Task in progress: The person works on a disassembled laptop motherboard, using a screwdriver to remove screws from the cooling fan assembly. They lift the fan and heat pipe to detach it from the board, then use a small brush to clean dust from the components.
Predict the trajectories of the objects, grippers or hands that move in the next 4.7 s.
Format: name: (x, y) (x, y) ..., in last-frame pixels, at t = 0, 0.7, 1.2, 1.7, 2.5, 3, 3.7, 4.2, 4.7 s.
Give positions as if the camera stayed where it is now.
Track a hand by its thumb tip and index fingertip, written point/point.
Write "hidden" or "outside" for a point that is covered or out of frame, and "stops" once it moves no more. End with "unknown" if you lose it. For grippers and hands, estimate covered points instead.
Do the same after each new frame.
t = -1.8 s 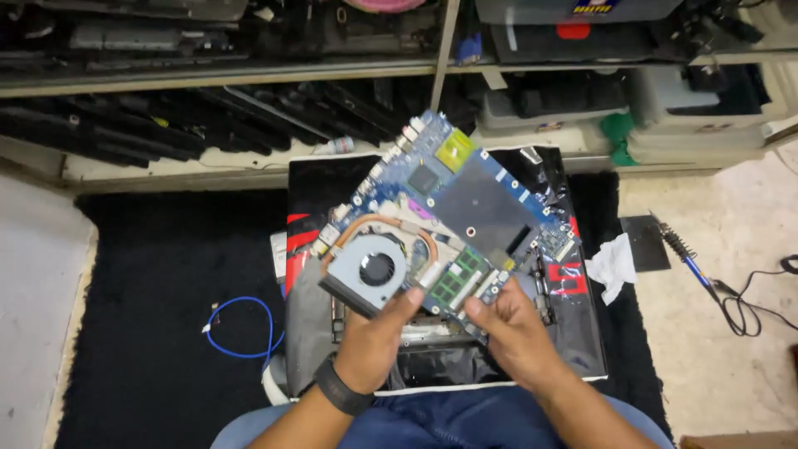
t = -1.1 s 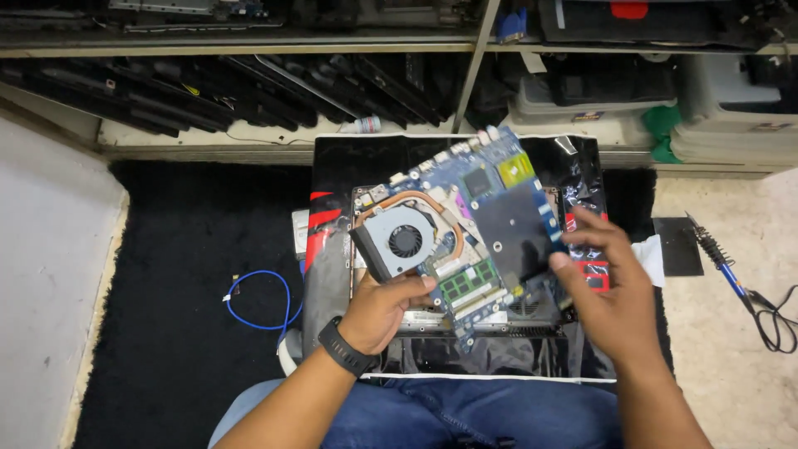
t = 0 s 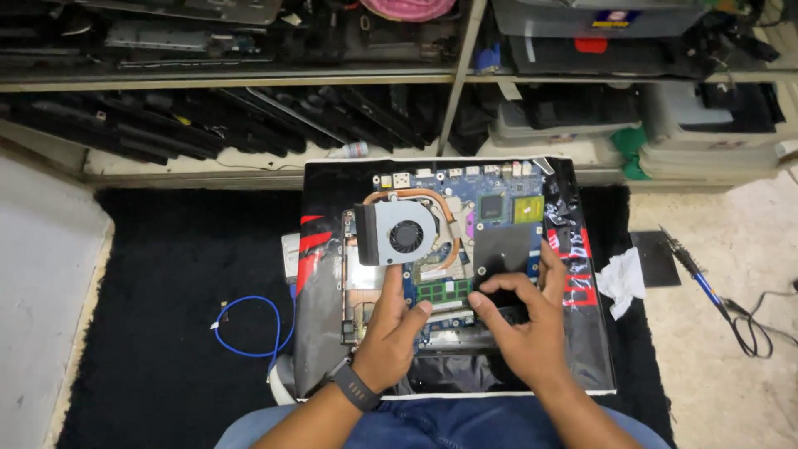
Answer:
blue laptop motherboard with cooling fan: (455, 239) (452, 238) (435, 235) (525, 222) (467, 259) (437, 258) (408, 256) (504, 288) (504, 278)
green RAM modules: (445, 292) (442, 291) (437, 281) (501, 282) (563, 236) (597, 212) (636, 238) (632, 230) (617, 244)
left hand: (426, 298)/(402, 248) (419, 295)/(412, 255) (409, 285)/(411, 245) (485, 258)/(494, 218) (418, 318)/(416, 292) unknown
right hand: (476, 298)/(485, 294) (474, 286)/(471, 276) (459, 300)/(456, 261) (508, 296)/(502, 267) (544, 296)/(534, 291) (601, 231)/(604, 195) (593, 233)/(616, 232) (619, 224)/(588, 204) (599, 231)/(611, 219)

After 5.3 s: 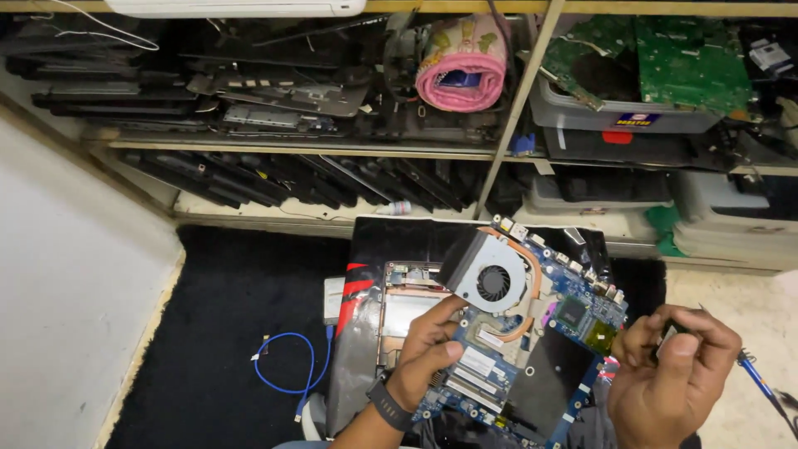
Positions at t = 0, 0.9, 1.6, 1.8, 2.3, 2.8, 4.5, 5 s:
blue laptop motherboard with cooling fan: (524, 337) (510, 332) (424, 270) (397, 258) (343, 239) (373, 255) (564, 383) (549, 353)
green RAM modules: (671, 337) (660, 329) (588, 325) (529, 339) (582, 341) (615, 350) (718, 422) (718, 422)
left hand: (461, 344)/(484, 299) (441, 328)/(455, 280) (360, 290)/(370, 234) (335, 289)/(341, 220) (286, 292)/(282, 250) (316, 301)/(311, 252) unknown
right hand: (688, 334)/(677, 319) (696, 317)/(672, 298) (574, 337)/(564, 296) (535, 363)/(520, 318) (563, 343)/(574, 317) (597, 358)/(607, 338) outside/(591, 403) outside/(570, 378)

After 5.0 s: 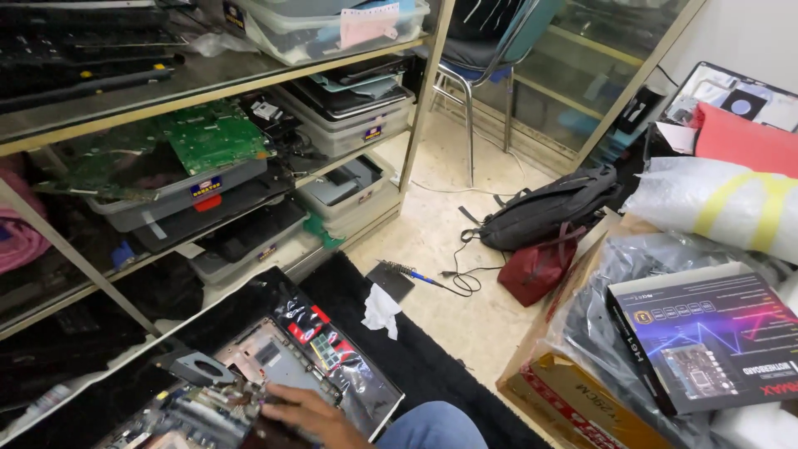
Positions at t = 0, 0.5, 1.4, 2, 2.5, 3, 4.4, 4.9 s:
blue laptop motherboard with cooling fan: (212, 409) (157, 398) (210, 378) (204, 390) (188, 398) (266, 351) (238, 405) (240, 406)
right hand: outside/(258, 405) outside/(239, 436) (240, 407)/(231, 354) (248, 401)/(245, 364) (259, 392)/(259, 357) (304, 326)/(295, 317) (263, 374)/(282, 299) (256, 381)/(282, 300)

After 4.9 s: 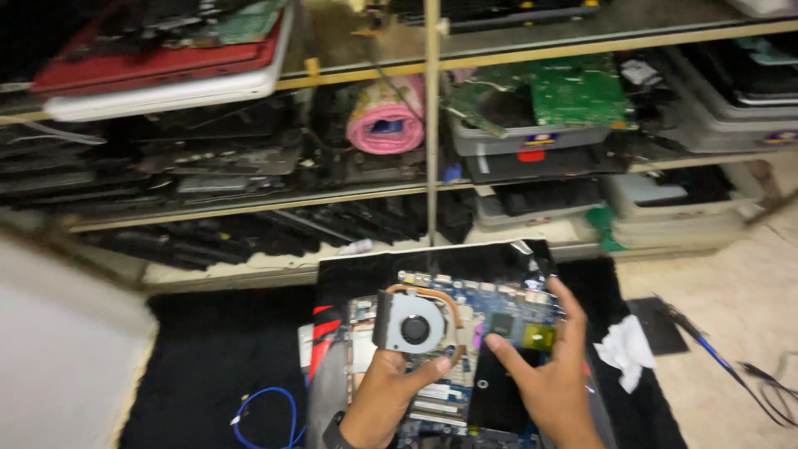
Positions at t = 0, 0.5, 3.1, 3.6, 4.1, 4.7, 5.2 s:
blue laptop motherboard with cooling fan: (471, 349) (461, 348) hidden (472, 299) (445, 325) (450, 334) (453, 341)
right hand: (493, 339)/(551, 282) (498, 332)/(536, 283) (601, 305)/(611, 287) (545, 328)/(532, 291) (550, 332)/(547, 298) (491, 343)/(517, 293) (500, 337)/(521, 293)

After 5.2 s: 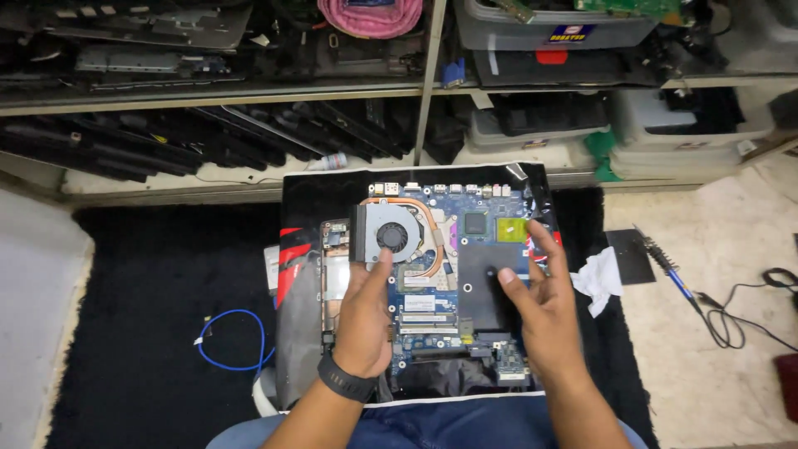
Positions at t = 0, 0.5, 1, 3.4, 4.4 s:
blue laptop motherboard with cooling fan: (449, 274) (455, 272) (469, 276) (374, 258) (387, 266)
small brush with orange handle: hidden hidden hidden outside (599, 333)
left hand: (383, 255)/(381, 230) (384, 259)/(387, 242) (424, 291)/(414, 288) (289, 261)/(328, 255) (314, 259)/(339, 253)
right hand: (504, 272)/(531, 224) (522, 264)/(539, 246) (525, 260)/(548, 257) outside (593, 348)/(606, 343)

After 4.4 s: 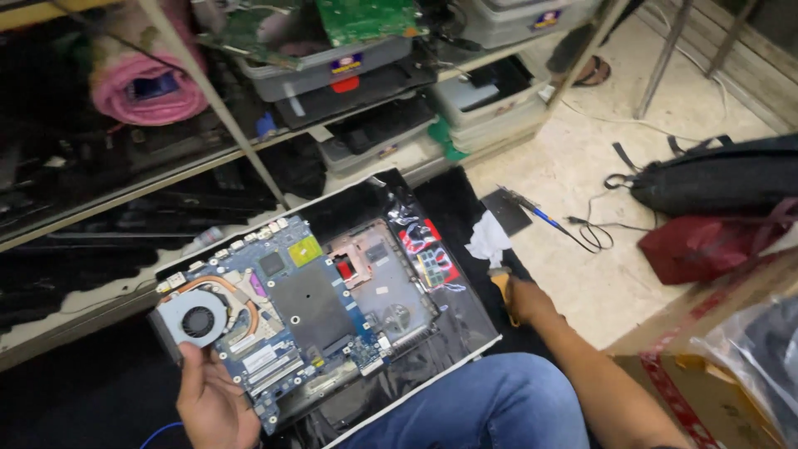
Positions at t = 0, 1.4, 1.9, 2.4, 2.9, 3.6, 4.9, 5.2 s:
blue laptop motherboard with cooling fan: (268, 318) hidden hidden hidden (311, 320) (329, 324) (350, 347) (353, 349)
black-handled screwdriver: hidden hidden outside outside (385, 216) (387, 236) (382, 277) (378, 280)
right hand: (504, 301)/(512, 293) outside outside outside (370, 247)/(369, 239) (376, 262)/(376, 250) (343, 287)/(362, 307) (337, 294)/(337, 286)

